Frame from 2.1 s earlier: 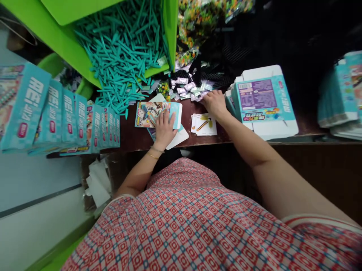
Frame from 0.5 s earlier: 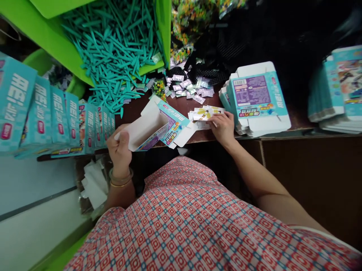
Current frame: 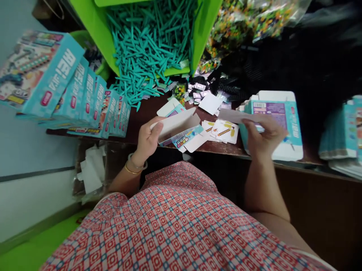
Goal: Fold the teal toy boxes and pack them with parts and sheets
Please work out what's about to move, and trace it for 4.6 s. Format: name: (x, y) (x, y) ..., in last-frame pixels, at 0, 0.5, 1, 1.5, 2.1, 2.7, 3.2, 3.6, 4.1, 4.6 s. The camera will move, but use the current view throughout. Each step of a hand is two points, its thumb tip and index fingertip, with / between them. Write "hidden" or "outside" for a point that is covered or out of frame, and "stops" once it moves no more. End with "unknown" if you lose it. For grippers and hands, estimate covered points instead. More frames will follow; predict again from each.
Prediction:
teal toy box: (178, 126) (172, 119) (172, 119) (176, 130) (176, 130) (176, 130) (176, 130) (176, 130) (173, 104) (171, 102)
bag of colorful beads: (180, 93) (180, 93) (180, 93) (180, 93) (156, 108) (150, 109) (165, 111) (184, 108) (232, 80) (171, 96)
black perforated plate: hidden hidden hidden (164, 109) (162, 112) (157, 117) (170, 116) (188, 117) (215, 83) (160, 99)
teal plastic pen: hidden hidden hidden hidden (157, 94) (161, 107) (165, 121) (186, 104) (264, 74) (175, 94)
left hand: (163, 122)/(170, 122) (170, 136)/(182, 124) (194, 136)/(193, 123) (165, 102)/(164, 107) (156, 97)/(163, 103) (154, 102)/(155, 107) unknown
right hand: (244, 119)/(240, 120) (223, 84)/(219, 81) (254, 68)/(258, 62) (180, 85)/(180, 77) (162, 88)/(161, 90) (158, 114)/(153, 110) (167, 108)/(162, 97) (183, 108)/(182, 101) (225, 91)/(239, 53) (171, 99)/(157, 88)

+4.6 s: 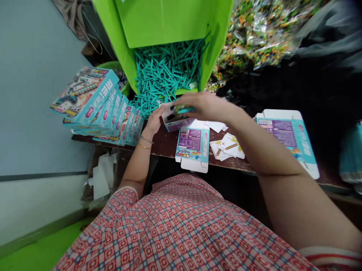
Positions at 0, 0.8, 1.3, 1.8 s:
right hand: (182, 114)/(171, 106) (185, 99)/(183, 88) (180, 111)/(172, 106) (181, 111)/(175, 108)

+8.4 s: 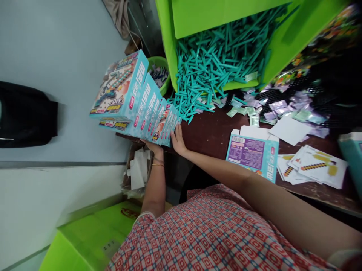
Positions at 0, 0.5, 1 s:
right hand: (171, 130)/(175, 123) (176, 121)/(176, 112) (165, 120)/(169, 107)

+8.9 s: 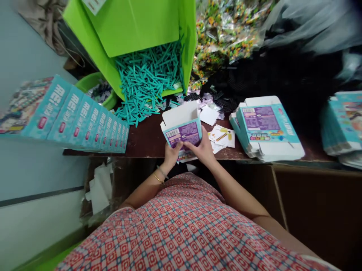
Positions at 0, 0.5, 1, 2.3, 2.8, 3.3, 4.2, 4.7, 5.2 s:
teal toy box: (183, 132) (167, 151) (171, 161) (165, 160) (162, 132) (157, 135) (155, 137) (149, 135) (156, 135)
left hand: (182, 140)/(179, 137) (155, 139)/(156, 134) (160, 149)/(165, 144) (137, 146)/(143, 149) (175, 144)/(170, 135) (146, 135)/(152, 140) (144, 135)/(147, 145) (140, 135)/(146, 146) (174, 148)/(170, 141)
right hand: (187, 140)/(198, 123) (178, 134)/(172, 137) (174, 144)/(173, 143) (169, 153)/(165, 144) (183, 116)/(178, 115) (183, 162)/(179, 152) (209, 112)/(206, 113) (162, 130)/(157, 131) (214, 90)/(215, 95)

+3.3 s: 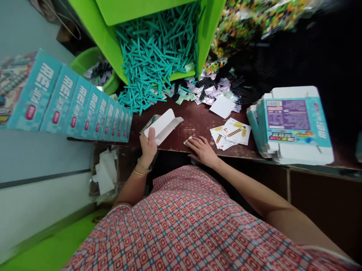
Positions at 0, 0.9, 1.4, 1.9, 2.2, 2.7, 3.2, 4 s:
teal toy box: (162, 128) (160, 130) (154, 128) (161, 126) (163, 125) stops
black perforated plate: hidden hidden hidden (234, 83) (228, 82) (192, 97) (161, 109) (183, 100)
teal plastic pen: hidden hidden hidden hidden hidden hidden (168, 110) (182, 106)
left hand: (151, 128)/(156, 132) (147, 128)/(151, 138) (144, 129)/(150, 139) (180, 142)/(176, 133) (184, 113)/(186, 108) unknown
right hand: (188, 155)/(184, 145) (225, 103)/(221, 104) (169, 123)/(162, 123) (233, 75)/(233, 81) (222, 88)/(219, 84) (170, 83)/(169, 81) (182, 101)/(179, 104) (186, 113)/(185, 104)

